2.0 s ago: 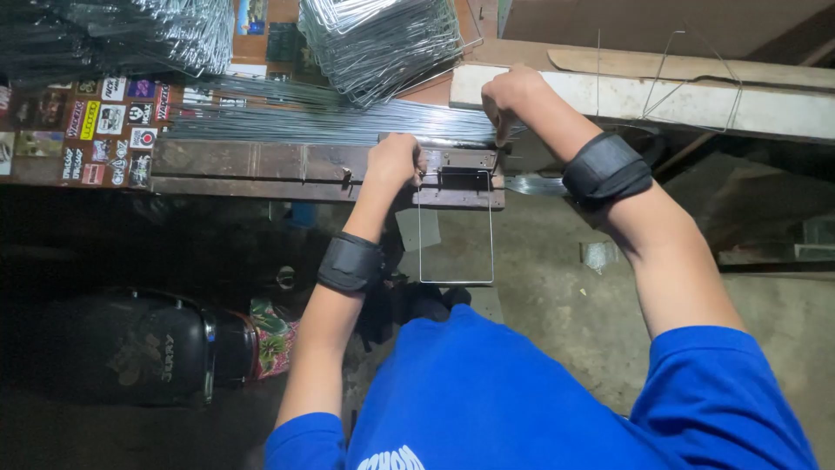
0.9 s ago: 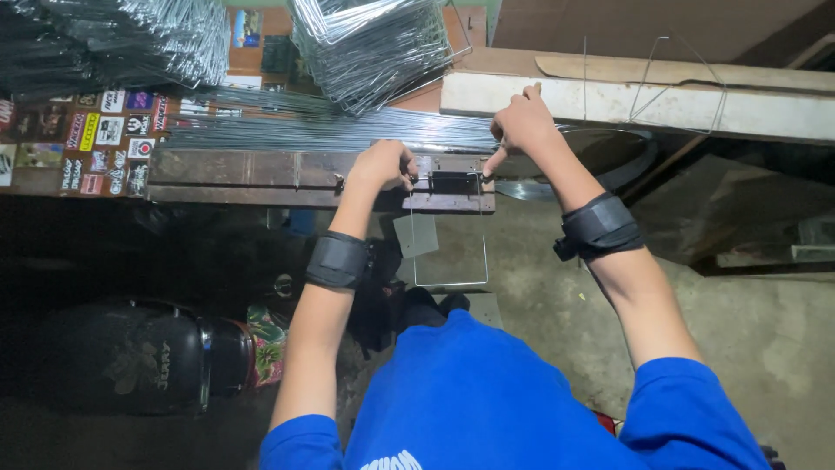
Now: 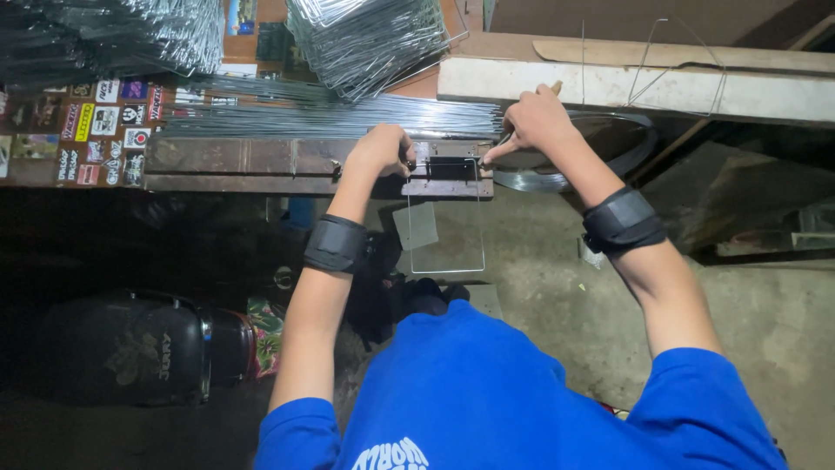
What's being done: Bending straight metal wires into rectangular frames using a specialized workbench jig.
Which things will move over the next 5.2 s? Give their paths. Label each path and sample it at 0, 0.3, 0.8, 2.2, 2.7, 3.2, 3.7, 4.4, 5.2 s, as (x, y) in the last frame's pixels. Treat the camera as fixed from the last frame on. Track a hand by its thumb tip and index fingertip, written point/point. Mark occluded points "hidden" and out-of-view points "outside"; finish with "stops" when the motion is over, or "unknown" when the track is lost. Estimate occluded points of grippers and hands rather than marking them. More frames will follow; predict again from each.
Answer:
wooden-handled metal bending tool: (519, 125) (515, 120) (540, 142) (502, 224) (487, 235) (512, 198) (505, 171) (477, 52) (405, 68)
rectangular wire frame: (446, 218) (447, 215) (449, 216) (446, 216) (444, 215) (453, 187) (440, 157) (405, 9) outside
left hand: (404, 176)/(406, 157) (406, 169)/(410, 157) (409, 174)/(411, 156) (407, 176)/(411, 159) (413, 169)/(418, 158) (406, 142)/(413, 122) (397, 115)/(405, 95) outside outside
right hand: (489, 167)/(517, 133) (496, 167)/(521, 128) (494, 171)/(546, 153) (479, 225)/(490, 231) (476, 240)/(480, 243) (495, 198)/(486, 192) (487, 172)/(478, 167) (469, 58)/(490, 4) (398, 74)/(399, 51)

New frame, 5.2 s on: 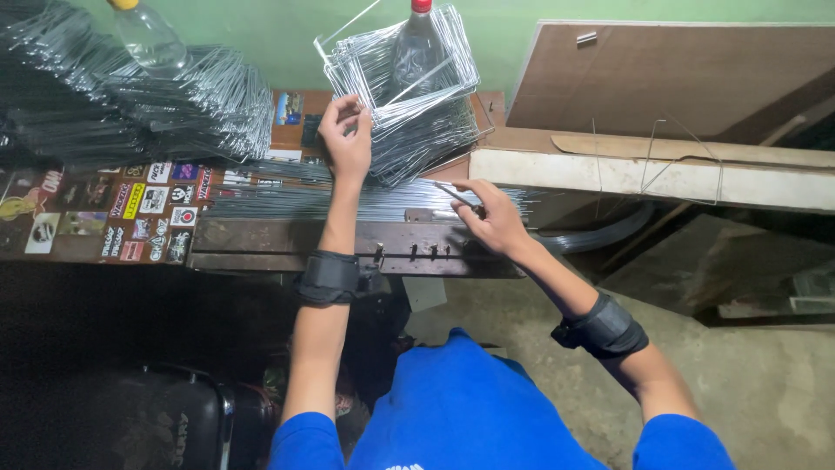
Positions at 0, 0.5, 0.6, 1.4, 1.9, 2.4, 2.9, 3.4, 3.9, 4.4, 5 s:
wooden-handled metal bending tool: (462, 200) (449, 208) (443, 209) (439, 50) (438, 92) (447, 151) (445, 168) (465, 130) (461, 88) (466, 92) (456, 90)
left hand: (367, 111)/(359, 97) (358, 115)/(357, 105) (359, 110)/(361, 101) (361, 104)/(350, 92) (397, 153)/(371, 133) (395, 139)/(372, 112) (387, 102)/(375, 80) (404, 120)/(391, 97) (368, 122)/(370, 118) (382, 108)/(379, 114) (373, 119)/(386, 116)
right hand: (456, 206)/(456, 184) (445, 218)/(444, 196) (437, 218)/(438, 193) (440, 72)/(447, 44) (442, 109)/(442, 77) (445, 159)/(447, 131) (449, 178)/(451, 151) (459, 128)/(462, 89) (481, 88)/(449, 82) (470, 86)/(456, 93) (467, 88)/(455, 88)

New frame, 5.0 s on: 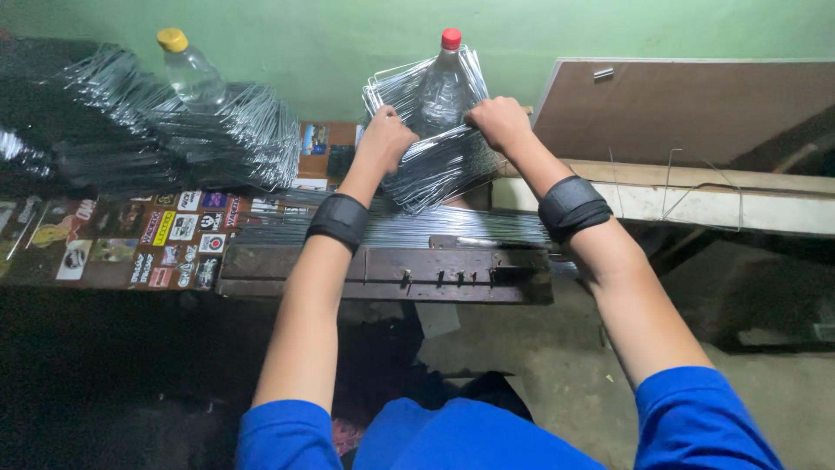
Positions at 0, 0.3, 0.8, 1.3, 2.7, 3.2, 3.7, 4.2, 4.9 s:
wooden-handled metal bending tool: (475, 124) (482, 121) (464, 222) (467, 223) (469, 212) (550, 239) (608, 267) (643, 269) (645, 263)
long metal wire: hidden hidden hidden hidden (410, 228) (469, 247) (538, 276) (569, 285) (569, 280)
left hand: (393, 151)/(406, 149) (388, 139)/(408, 132) (395, 229)/(391, 204) (389, 227)/(388, 220) (396, 230)/(394, 225) (392, 249)/(380, 226) (453, 286)/(428, 258) (431, 287)/(403, 260) (430, 275)/(405, 268)
right hand: (486, 122)/(473, 122) (500, 126)/(474, 101) (474, 234)/(473, 225) (483, 228)/(481, 227) (460, 224)/(476, 224) (533, 238)/(544, 239) (589, 278)/(597, 278) (619, 284)/(632, 290) (620, 280)/(626, 282)

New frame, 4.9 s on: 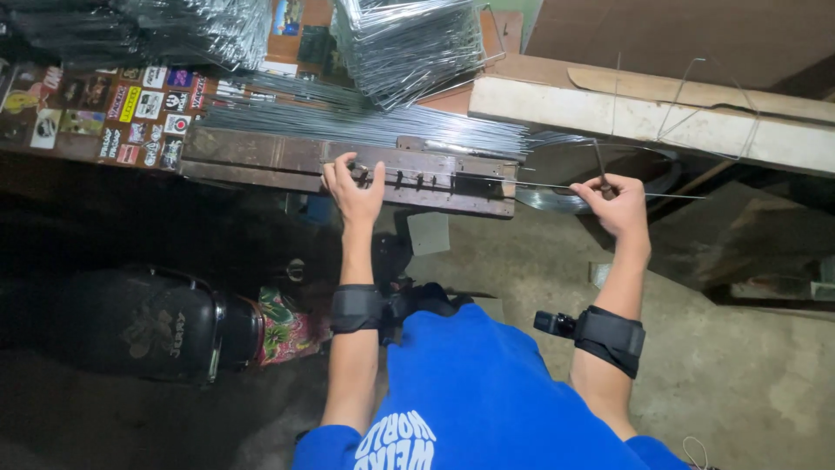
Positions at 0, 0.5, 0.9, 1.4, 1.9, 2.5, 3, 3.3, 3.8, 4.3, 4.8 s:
wooden-handled metal bending tool: (603, 172) (597, 169) (557, 178) (583, 164) (562, 162) (528, 164) (570, 126) (551, 119) (526, 144) (522, 135) (529, 148)
left hand: (380, 166)/(354, 156) (374, 166)/(364, 157) (386, 168)/(366, 153) (385, 167)/(368, 154) (384, 166)/(374, 174) stops
right hand: (574, 188)/(581, 192) (573, 185)/(579, 187) (546, 193)/(550, 192) (573, 192)/(575, 158) (553, 183)/(559, 152) (512, 178)/(526, 161) (559, 139)/(569, 122) (563, 79)/(555, 90) (562, 74)/(542, 114) (557, 71)/(527, 98) (565, 88)/(542, 111)

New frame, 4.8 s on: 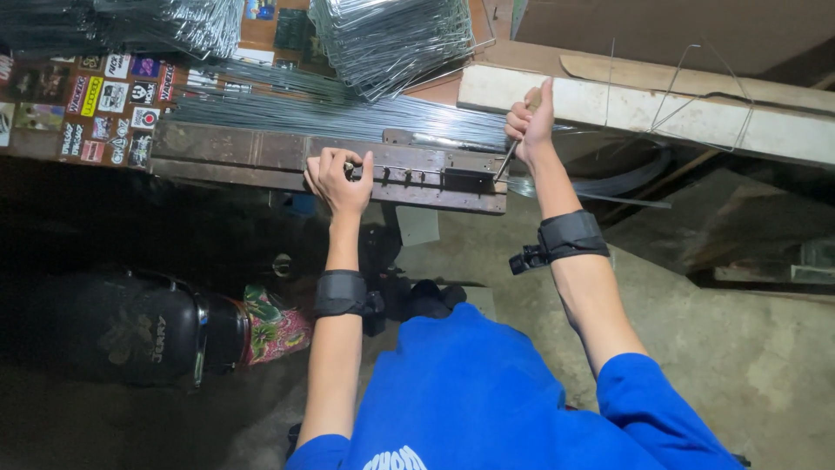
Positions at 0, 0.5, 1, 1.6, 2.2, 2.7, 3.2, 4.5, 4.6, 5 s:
wooden-handled metal bending tool: (517, 137) (529, 149) (530, 153) (539, 178) (528, 196) (521, 199) (519, 206) (519, 229) (533, 211) (513, 189)
long metal wire: (506, 181) (496, 183) (486, 179) (480, 184) (476, 195) (472, 188) (473, 189) (487, 191) (487, 183) (459, 180)
left hand: (370, 155)/(359, 168) (368, 155)/(359, 165) (358, 153)/(348, 163) (353, 152)/(343, 163) (353, 153)/(341, 164) (353, 153)/(341, 164) (355, 154)/(340, 165) (379, 171)/(354, 180) (394, 175)/(375, 169) (442, 190)/(437, 160)
right hand: (553, 76)/(529, 99) (583, 108)/(551, 121) (592, 118)/(561, 127) (605, 183)/(573, 175) (588, 211)/(556, 205) (577, 221)/(550, 211) (568, 229)/(548, 218) (502, 220)/(505, 216) (518, 200)/(522, 196) (513, 190)/(506, 181)

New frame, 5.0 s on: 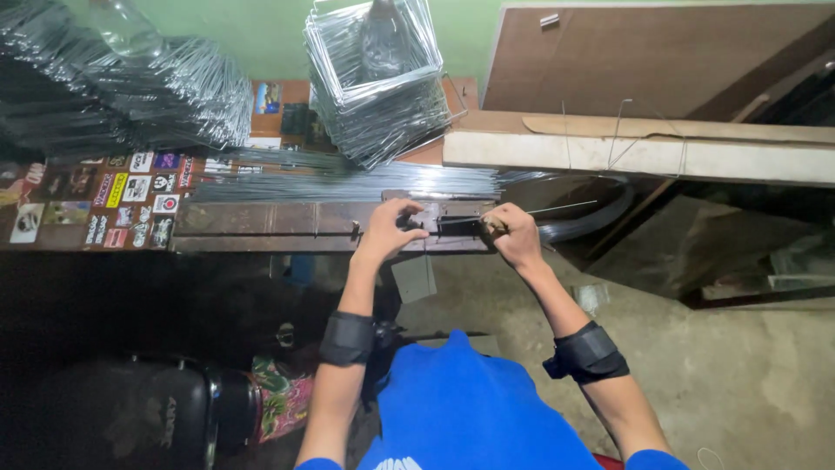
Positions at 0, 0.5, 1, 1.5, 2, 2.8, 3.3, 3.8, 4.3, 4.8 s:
wooden-handled metal bending tool: (492, 226) (490, 227) (488, 223) (513, 223) (501, 180) (484, 169) (490, 173) (499, 182) (502, 184) (489, 187)
long metal wire: (441, 223) (440, 220) (432, 227) (422, 230) (417, 229) (421, 230) (421, 232) (418, 234) (412, 233) (409, 239)
left hand: (427, 234)/(418, 208) (424, 236)/(419, 209) (423, 228)/(422, 218) (420, 225)/(422, 215) (419, 225)/(418, 212) (422, 226)/(422, 213) (422, 225)/(423, 214) (417, 229)/(422, 219) (411, 226)/(413, 213) (408, 233)/(412, 222)
right hand: (492, 226)/(484, 219) (495, 226)/(483, 216) (499, 233)/(485, 221) (507, 226)/(500, 213) (527, 118)/(503, 143) (485, 111)/(477, 135) (499, 113)/(491, 136) (524, 127)/(510, 145) (538, 141)/(522, 156) (517, 128)/(501, 144)

